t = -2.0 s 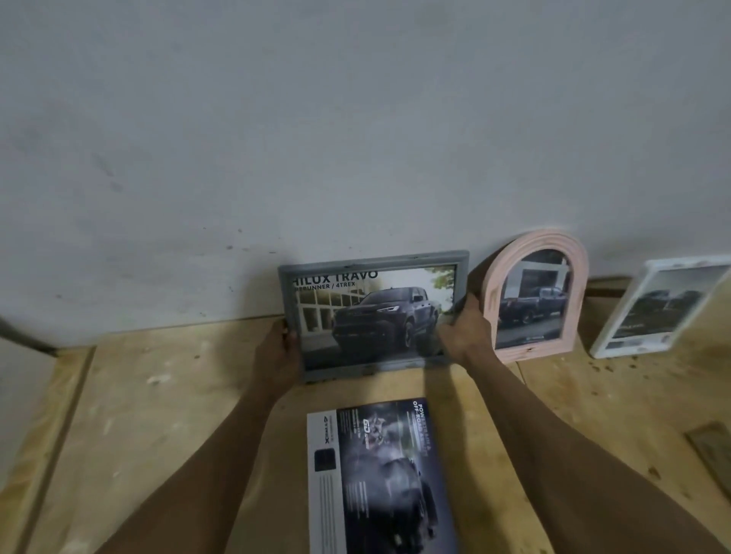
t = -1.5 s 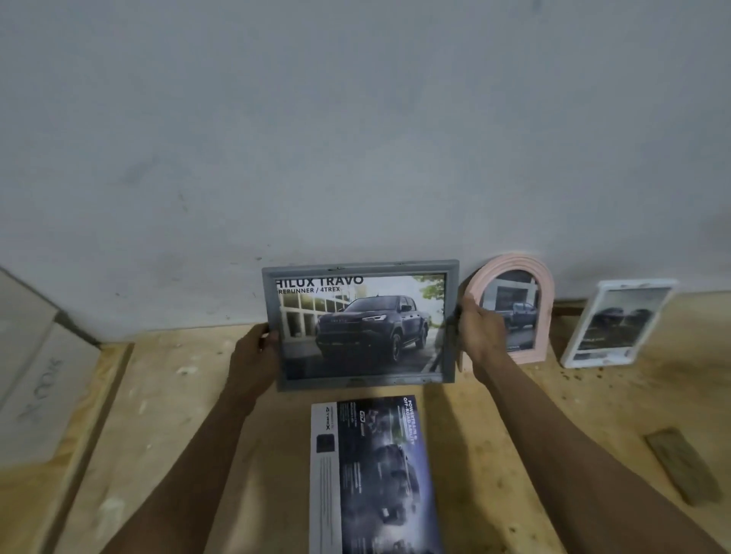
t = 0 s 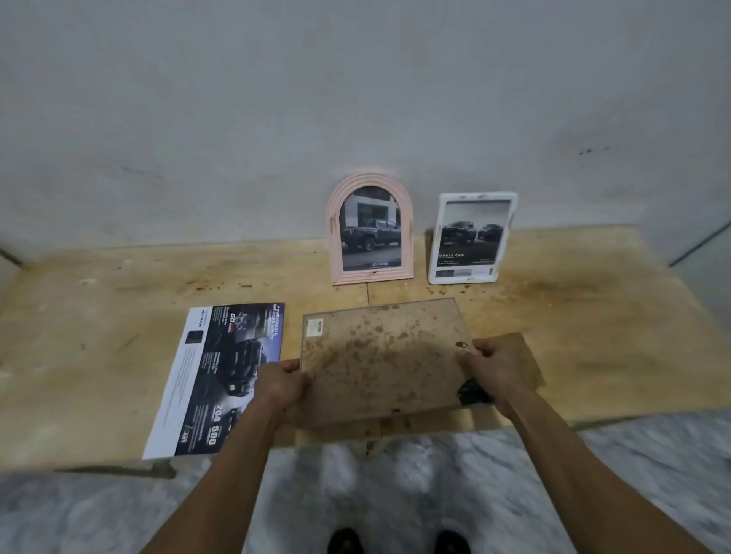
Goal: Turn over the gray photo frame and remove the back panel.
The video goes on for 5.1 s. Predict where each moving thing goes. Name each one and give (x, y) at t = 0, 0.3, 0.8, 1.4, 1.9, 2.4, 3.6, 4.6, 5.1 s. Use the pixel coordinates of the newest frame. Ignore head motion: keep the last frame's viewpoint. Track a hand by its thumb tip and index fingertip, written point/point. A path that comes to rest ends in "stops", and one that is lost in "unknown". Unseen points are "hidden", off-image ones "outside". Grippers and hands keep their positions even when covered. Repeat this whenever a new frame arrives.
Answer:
stained brown back panel: (386, 361) (387, 370) (387, 372) (390, 371) (393, 367) (396, 367) (566, 342) (537, 337) (533, 338)
left hand: (308, 377)/(305, 366) (327, 379)/(317, 373) (352, 374)/(322, 345) (365, 380)/(333, 341) (369, 378)/(321, 339) (362, 369)/(315, 336) (546, 360)/(497, 319) (518, 355)/(484, 328) (433, 353)/(390, 324)
right hand: (459, 351)/(468, 345) (449, 361)/(455, 358) (463, 372)/(475, 363) (454, 370)/(465, 372) (449, 364)/(459, 364) (458, 360)/(454, 364) (631, 346)/(650, 354) (575, 350)/(600, 334) (513, 339)/(530, 324)

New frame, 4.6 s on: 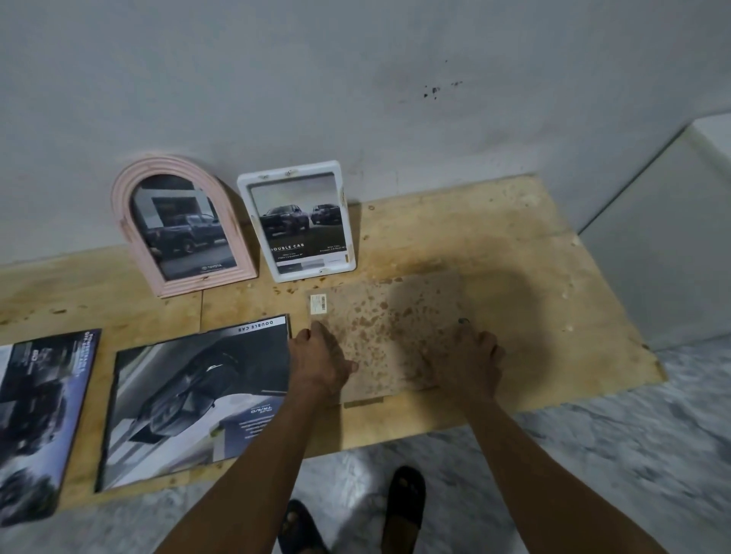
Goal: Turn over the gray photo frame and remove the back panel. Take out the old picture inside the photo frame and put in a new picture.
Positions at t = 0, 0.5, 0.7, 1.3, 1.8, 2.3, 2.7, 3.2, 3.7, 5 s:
Hilux Travo truck picture: (199, 402) (199, 402) (199, 402) (204, 396) (205, 396) (189, 398) (168, 398) (71, 365) outside outside
left hand: (359, 363)/(326, 333) (220, 389)/(173, 355) (170, 420)/(142, 409) (143, 415)/(121, 408) (151, 415)/(125, 409) (150, 416)/(124, 409) (133, 409)/(108, 377) outside outside outside
right hand: (429, 348)/(464, 323) (321, 358)/(356, 331) (280, 385)/(310, 359) (237, 402)/(272, 373) (239, 397)/(268, 368) (182, 387)/(229, 378) (151, 404)/(182, 373) (109, 345)/(158, 318) outside outside

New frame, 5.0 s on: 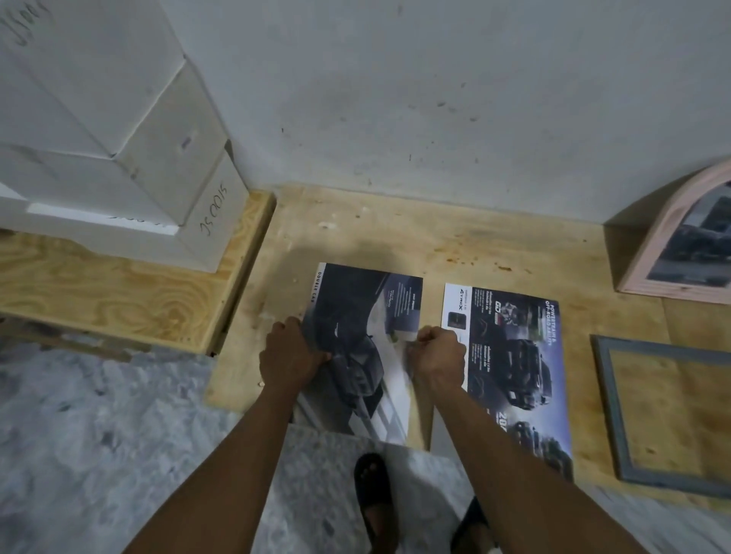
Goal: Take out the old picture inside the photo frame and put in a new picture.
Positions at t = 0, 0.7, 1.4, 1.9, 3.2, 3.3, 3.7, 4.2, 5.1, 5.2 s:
powertrain brochure picture with white strip: (505, 377) (504, 377) (514, 371) (646, 363) outside outside outside outside (701, 419) (699, 418)
left hand: (334, 354)/(299, 329) (476, 374)/(444, 357) (488, 365)/(448, 350) (609, 416)/(646, 374) outside outside outside (675, 434)/(679, 428) (668, 423)/(615, 379) (665, 422)/(613, 377)
right hand: (421, 346)/(414, 341) (555, 389)/(575, 389) (574, 369)/(574, 392) (717, 363)/(689, 376) outside outside outside outside outside outside

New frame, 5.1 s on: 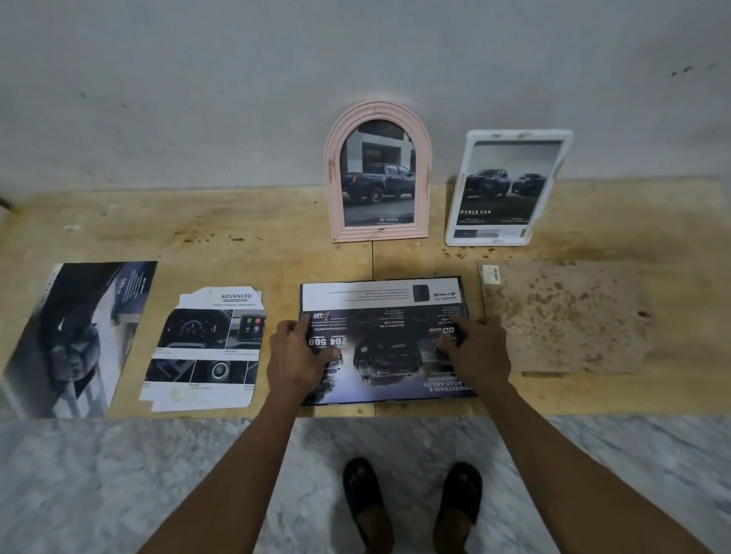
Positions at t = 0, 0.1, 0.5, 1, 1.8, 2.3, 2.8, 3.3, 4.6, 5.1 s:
stained brown back panel: (568, 316) (568, 316) (568, 316) (568, 316) (576, 318) (553, 314) (405, 357) (436, 349) (388, 342) (384, 341)
left hand: (339, 349)/(307, 319) (338, 348)/(306, 319) (338, 341)/(303, 311) (469, 310)/(446, 292) (535, 296)/(514, 300) (508, 277)/(465, 273) (338, 322)/(314, 328) (301, 355)/(299, 348) (293, 353)/(301, 350) (312, 350)/(306, 353)
right hand: (440, 335)/(453, 319) (439, 336)/(453, 318) (439, 335)/(456, 314) (583, 323)/(595, 306) (648, 307)/(656, 311) (641, 284)/(640, 298) (463, 338)/(499, 330) (491, 338)/(516, 329) (433, 329)/(468, 328) (426, 332)/(464, 329)

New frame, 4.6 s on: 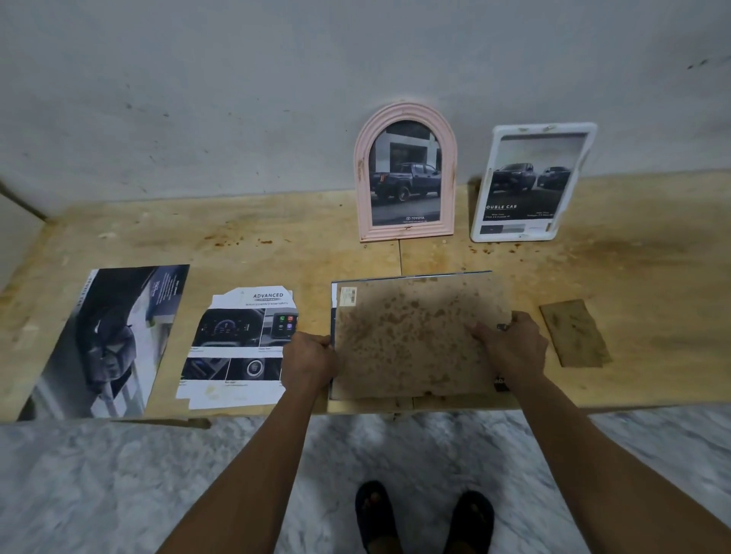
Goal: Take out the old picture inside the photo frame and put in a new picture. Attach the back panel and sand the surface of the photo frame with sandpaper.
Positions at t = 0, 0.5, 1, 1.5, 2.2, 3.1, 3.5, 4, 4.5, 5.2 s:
gray photo frame: (417, 334) (419, 334) (418, 335) (418, 335) (418, 335) (418, 335) (416, 337) (425, 321) (423, 273) (426, 338)
stained brown back panel: (421, 336) (419, 334) (417, 335) (418, 334) (419, 336) (418, 336) (416, 337) (424, 321) hidden hidden
powertrain brochure picture with white strip: (333, 308) hidden hidden hidden hidden hidden hidden hidden (423, 276) (427, 338)
left hand: (328, 348)/(336, 345) (347, 344)/(341, 347) (387, 373)/(354, 316) (378, 366)/(369, 298) (401, 362)/(370, 284) (382, 366)/(356, 322) (376, 365)/(329, 347) (379, 359)/(335, 324) (333, 274)/(307, 270) (388, 328)/(338, 305)
right hand: (469, 319)/(502, 319) (462, 322)/(498, 320) (449, 357)/(480, 325) (437, 327)/(462, 281) (440, 324)/(478, 278) (439, 353)/(448, 317) (488, 355)/(511, 330) (486, 372)/(506, 317) (528, 274)/(543, 258) (479, 309)/(510, 291)

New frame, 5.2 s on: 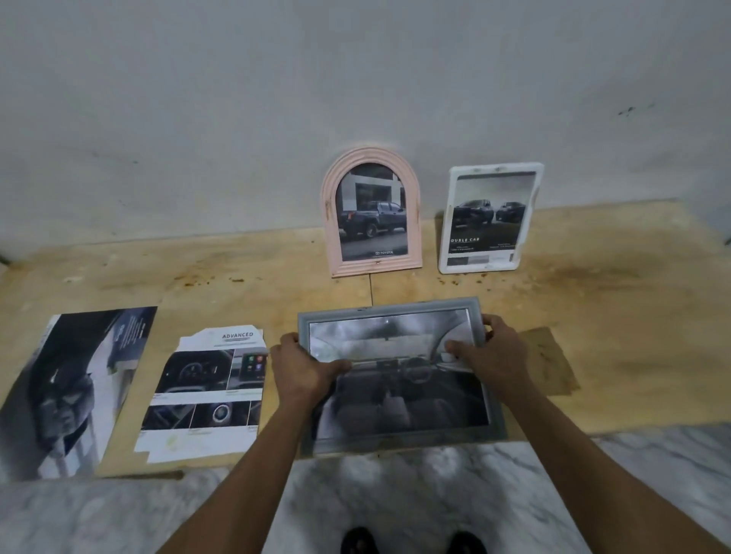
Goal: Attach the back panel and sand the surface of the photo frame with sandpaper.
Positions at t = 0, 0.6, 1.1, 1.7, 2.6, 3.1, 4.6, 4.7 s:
brown sandpaper piece: (546, 361) (546, 361) (532, 348) (535, 341) (312, 349) (308, 321) (408, 300) (418, 300)
left hand: (356, 366)/(307, 344) (362, 351)/(319, 343) (351, 354)/(312, 347) (309, 388)/(298, 378) (310, 396)/(293, 375) (309, 395)/(290, 375) (315, 356)/(313, 330) (315, 356)/(314, 330)
right hand: (446, 343)/(476, 322) (446, 334)/(475, 323) (524, 340)/(531, 332) (539, 352)/(535, 344) (319, 368)/(307, 350) (324, 323)/(323, 328) (418, 307)/(424, 310) (428, 305)/(433, 307)

